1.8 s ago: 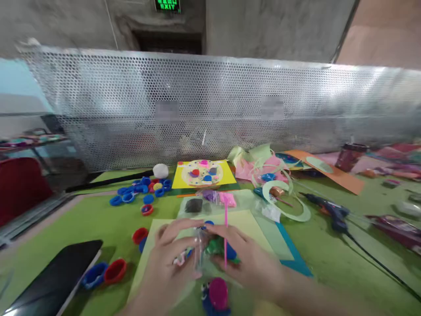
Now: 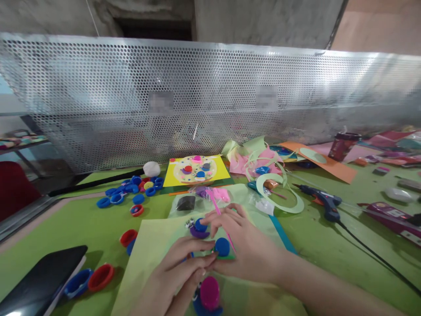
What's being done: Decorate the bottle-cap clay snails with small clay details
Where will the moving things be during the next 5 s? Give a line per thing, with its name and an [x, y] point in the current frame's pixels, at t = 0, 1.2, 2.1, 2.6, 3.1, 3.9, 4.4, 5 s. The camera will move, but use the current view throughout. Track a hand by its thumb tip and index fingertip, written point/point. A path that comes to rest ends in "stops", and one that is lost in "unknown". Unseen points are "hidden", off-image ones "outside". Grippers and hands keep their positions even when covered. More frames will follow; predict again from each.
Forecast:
pink plastic sculpting tool: [222, 221] [218, 227] [222, 229] [225, 220] [225, 221] [241, 232] [231, 244] [231, 243]
right hand: [209, 265]/[211, 242] [210, 289]/[200, 240] [213, 280]/[198, 234] [216, 264]/[205, 222] [216, 256]/[204, 227] [243, 238]/[215, 236] [227, 242]/[213, 254] [229, 234]/[218, 257]

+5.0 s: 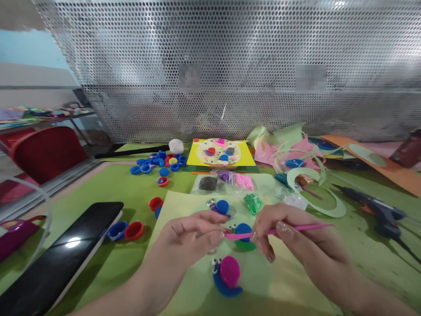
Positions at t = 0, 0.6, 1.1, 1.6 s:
pink plastic sculpting tool: [275, 231] [274, 231] [271, 230] [263, 212]
left hand: [226, 231]/[223, 237] [231, 240]/[222, 246] [230, 236]/[226, 243] [206, 217]/[211, 203]
right hand: [272, 221]/[256, 242] [270, 218]/[259, 242] [270, 214]/[260, 237] [256, 202]/[253, 219]

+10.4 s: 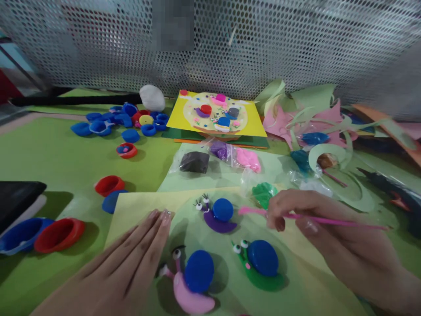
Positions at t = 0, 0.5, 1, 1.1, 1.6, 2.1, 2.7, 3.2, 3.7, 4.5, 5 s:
pink plastic sculpting tool: [312, 219] [281, 184] hidden hidden hidden [364, 293] [360, 295] hidden [349, 304] outside [343, 271]
clear bag of green clay: [263, 192] [271, 189] hidden hidden hidden hidden hidden hidden hidden hidden hidden
right hand: [289, 218]/[271, 222] [270, 193]/[278, 194] unknown

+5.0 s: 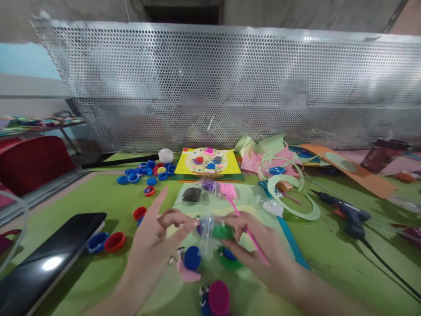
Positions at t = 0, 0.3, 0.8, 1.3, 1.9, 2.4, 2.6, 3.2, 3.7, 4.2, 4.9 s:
pink plastic sculpting tool: [249, 231] [254, 210] [252, 211] [243, 230] [241, 233] [247, 230] [240, 231] [244, 224] [245, 218] [246, 221] [262, 241]
clear bag of green clay: [217, 232] [235, 206] [246, 208] [246, 204] stops
left hand: [193, 217]/[167, 190] [187, 211]/[177, 197] [198, 222]/[182, 200] [214, 247]/[215, 247] [214, 283]/[205, 215] [215, 274]/[208, 215] [227, 295]/[220, 226] [216, 257]/[208, 220] [218, 247]/[212, 220] [220, 251]/[219, 233] [208, 252]/[203, 212]
right hand: [228, 239]/[237, 242] [241, 212]/[245, 214] [242, 210]/[236, 198] [213, 278]/[219, 229] [219, 275]/[218, 234] [225, 272]/[223, 229] [223, 277]/[217, 226] [224, 268]/[220, 222] [224, 262]/[224, 215] [224, 259]/[225, 218] [267, 241]/[251, 248]

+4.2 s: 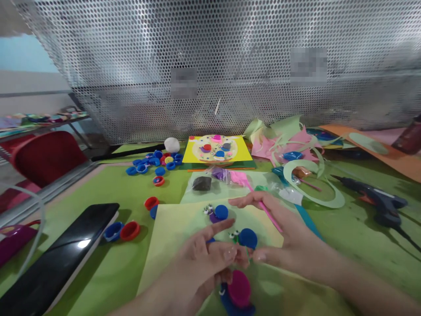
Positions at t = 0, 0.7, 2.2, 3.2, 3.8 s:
pink plastic sculpting tool: [266, 211] [296, 238] [287, 252] [274, 248] [266, 241]
left hand: [239, 244]/[233, 222] [227, 246]/[216, 202] [236, 272]/[216, 207] [239, 275]/[225, 219] [234, 254]/[230, 217]
right hand: [243, 251]/[241, 208] [303, 237]/[282, 245] [312, 252]/[283, 266] [275, 230]/[272, 243] [270, 222]/[266, 231]

